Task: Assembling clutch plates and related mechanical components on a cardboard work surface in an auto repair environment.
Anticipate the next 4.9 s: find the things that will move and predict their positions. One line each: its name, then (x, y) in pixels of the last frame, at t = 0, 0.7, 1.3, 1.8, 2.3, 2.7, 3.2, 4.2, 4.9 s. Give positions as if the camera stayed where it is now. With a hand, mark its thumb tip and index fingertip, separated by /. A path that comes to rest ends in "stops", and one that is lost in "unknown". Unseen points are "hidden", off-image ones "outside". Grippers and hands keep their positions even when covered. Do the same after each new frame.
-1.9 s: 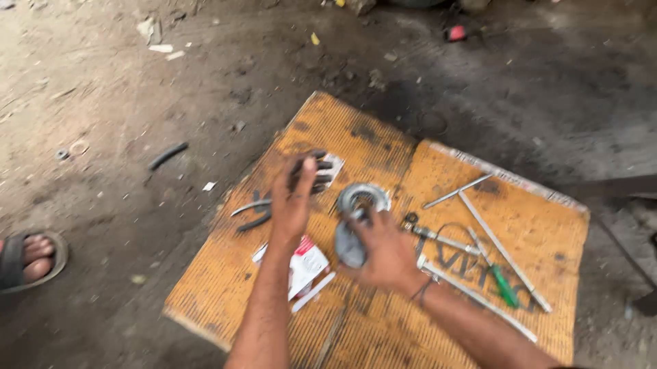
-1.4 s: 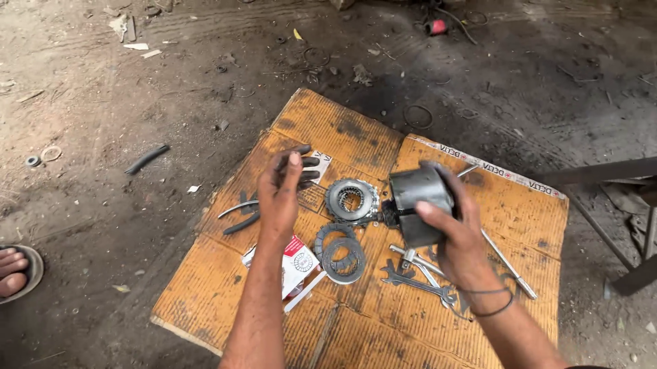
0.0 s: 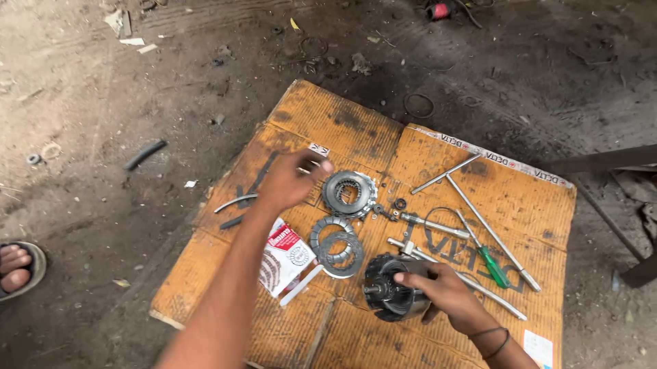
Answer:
round metal clutch drum: (394, 288) (439, 297) stops
white and red clutch plate box: (284, 261) (326, 265) (373, 288) (385, 284) (370, 265) (398, 278) (416, 282) (403, 256) (412, 254)
narrow cardboard box flap: (301, 285) (349, 275) (344, 251) (337, 221) (243, 276) stops
stack of new clutch plates: hidden hidden hidden hidden (368, 262) (394, 274) (409, 274) (398, 245) (398, 240)
clear plastic bag with red stripe: hidden hidden hidden hidden (367, 259) (396, 273) (410, 272) (396, 244) (396, 238)
left hand: (330, 165)/(323, 158) (280, 288)/(329, 223) (406, 311)/(450, 248) (335, 263)/(354, 206) (387, 319)/(358, 217) (405, 350)/(403, 228) (424, 349)/(422, 215) (420, 326)/(402, 196) (418, 314)/(395, 188)
right hand: (402, 273)/(405, 274) (403, 253)/(405, 231) (374, 245)/(337, 237) (390, 263)/(350, 265) (384, 257)/(362, 254) (399, 264)/(372, 261) (417, 323)/(379, 313) (409, 283)/(396, 266) (461, 238)/(472, 218)

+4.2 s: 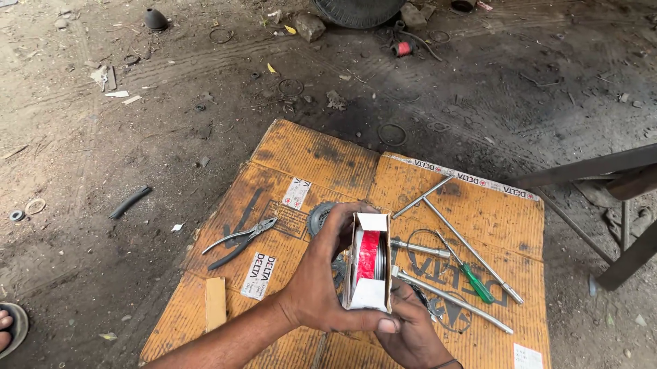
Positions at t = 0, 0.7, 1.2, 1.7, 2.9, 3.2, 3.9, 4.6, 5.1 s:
white and red clutch plate box: (369, 261) (364, 253) (374, 251) (371, 246) (366, 222) (355, 211) (367, 210) (401, 219) (404, 209)
stack of new clutch plates: (370, 255) (363, 247) (373, 247) (370, 244) (360, 221) (350, 209) (354, 205) (374, 205) (366, 184)
clear plastic bag with red stripe: (368, 254) (361, 246) (372, 245) (369, 243) (359, 220) (349, 207) (353, 205) (371, 203) (363, 182)
left hand: (386, 323)/(365, 208) (384, 312)/(359, 202) (386, 310)/(369, 200) (381, 310)/(369, 201) (379, 280)/(355, 179) (375, 271)/(346, 167) (377, 269)/(351, 161) (397, 269)/(369, 155) (392, 243)/(366, 144)
right hand: (386, 293)/(374, 278) (422, 242)/(431, 224) outside (584, 114)/(550, 105) outside (655, 217)/(628, 200) outside (434, 271)/(443, 205) (420, 242)/(418, 207)

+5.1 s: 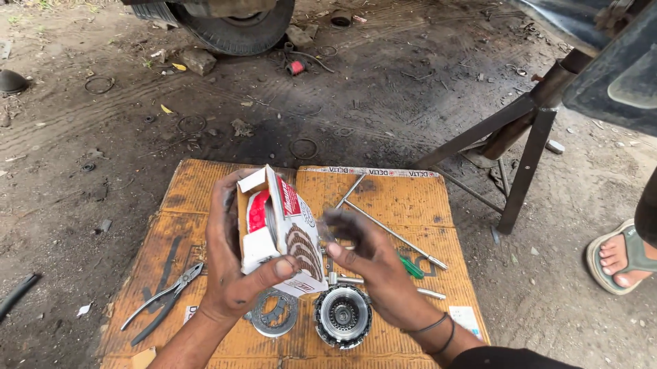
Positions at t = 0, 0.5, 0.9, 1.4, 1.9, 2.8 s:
white and red clutch plate box: (279, 232) (292, 234) (308, 212) (267, 257) (340, 182) (414, 351)
stack of new clutch plates: (260, 212) (286, 226) (275, 243) (260, 263) (284, 283) (287, 279)
clear plastic bag with red stripe: (257, 211) (285, 225) (273, 239) (259, 256) (293, 269) (299, 262)
left hand: (292, 263)/(256, 174) (325, 284)/(270, 176) (266, 254)/(276, 190) (243, 243)/(281, 222) (260, 264)/(279, 251) (280, 265)/(282, 242)
right hand: (331, 251)/(327, 218) (335, 245)/(315, 242) (352, 207)/(352, 175) (271, 342)/(274, 197) (310, 255)/(351, 119) (311, 240)/(307, 243)

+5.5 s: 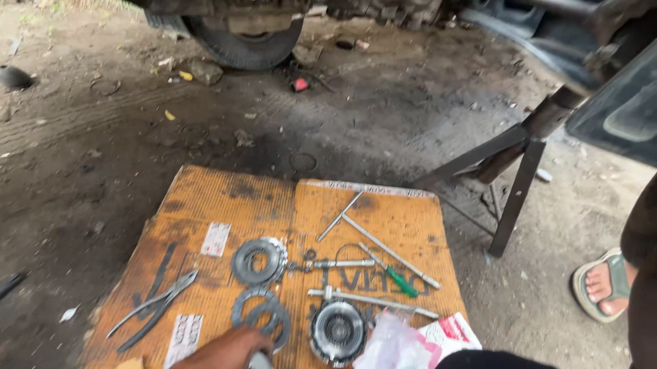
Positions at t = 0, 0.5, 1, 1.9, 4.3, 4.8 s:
round metal clutch drum: (338, 331) (338, 331) (338, 331) (330, 341) (292, 295) (292, 295)
stack of new clutch plates: (259, 361) (261, 347) (263, 335) (207, 356) hidden hidden
stack of worn clutch plates: (259, 261) (259, 261) (259, 261) (259, 261) (229, 259) (241, 261)

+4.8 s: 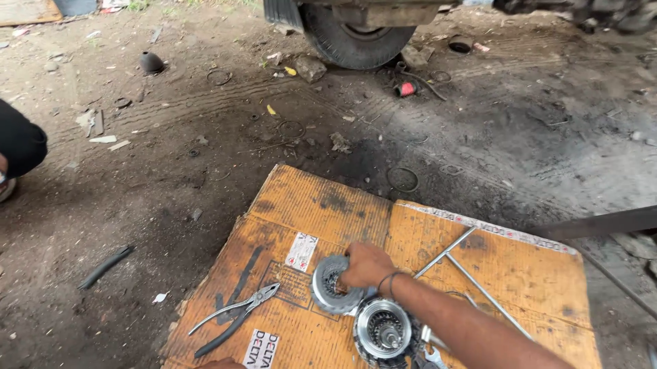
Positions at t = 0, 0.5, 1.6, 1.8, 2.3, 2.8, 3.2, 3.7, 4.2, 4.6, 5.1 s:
stack of new clutch plates: hidden (256, 368) (337, 358) (370, 344) (374, 349) (386, 336) (381, 326) (372, 324) (336, 316) (244, 306) (244, 328)
stack of worn clutch plates: (339, 284) (293, 224) stops
shiny toothed steel clutch plate: hidden hidden hidden hidden hidden hidden hidden (390, 321) (396, 304) outside outside
right hand: (342, 281)/(350, 253) (322, 225)/(338, 207) (358, 362)/(349, 332) (394, 332)/(377, 295) (383, 333)/(376, 302) (390, 324)/(379, 295) (397, 317)/(398, 295) (404, 309)/(406, 293) (416, 302)/(419, 286) outside/(320, 360) (330, 366)/(326, 344)

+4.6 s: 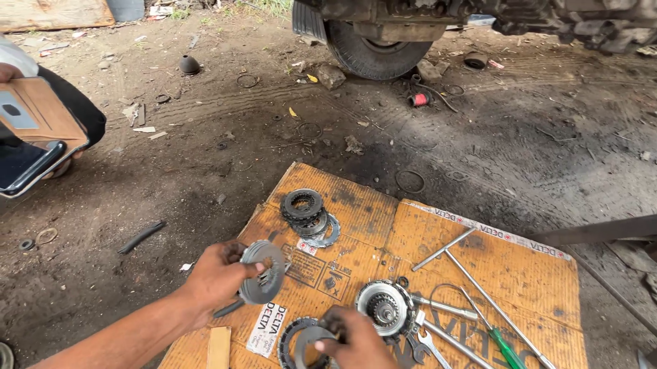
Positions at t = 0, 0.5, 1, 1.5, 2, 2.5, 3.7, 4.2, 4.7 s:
stack of new clutch plates: (262, 272) (259, 294) (260, 285) (273, 297) (290, 290) (288, 289) (293, 298) stops
shiny toothed steel clutch plate: (317, 348) (309, 348) (310, 337) (314, 343) (313, 341) (363, 343) (390, 312) (383, 316) (387, 318)
left hand: (262, 268)/(260, 264) (258, 287)/(259, 285) (258, 280)/(260, 279) (268, 289)/(267, 281) (282, 284)/(279, 263) (311, 354)/(289, 312) (348, 325)/(337, 314) (357, 302)/(361, 285) (368, 297)/(375, 280)
right hand: (319, 345)/(324, 330) (332, 340)/(330, 321) (316, 334)/(323, 315) (321, 334)/(324, 319) (323, 333)/(329, 318) (367, 334)/(375, 323) (415, 308)/(416, 307) (404, 326)/(409, 289) (405, 341)/(399, 293)

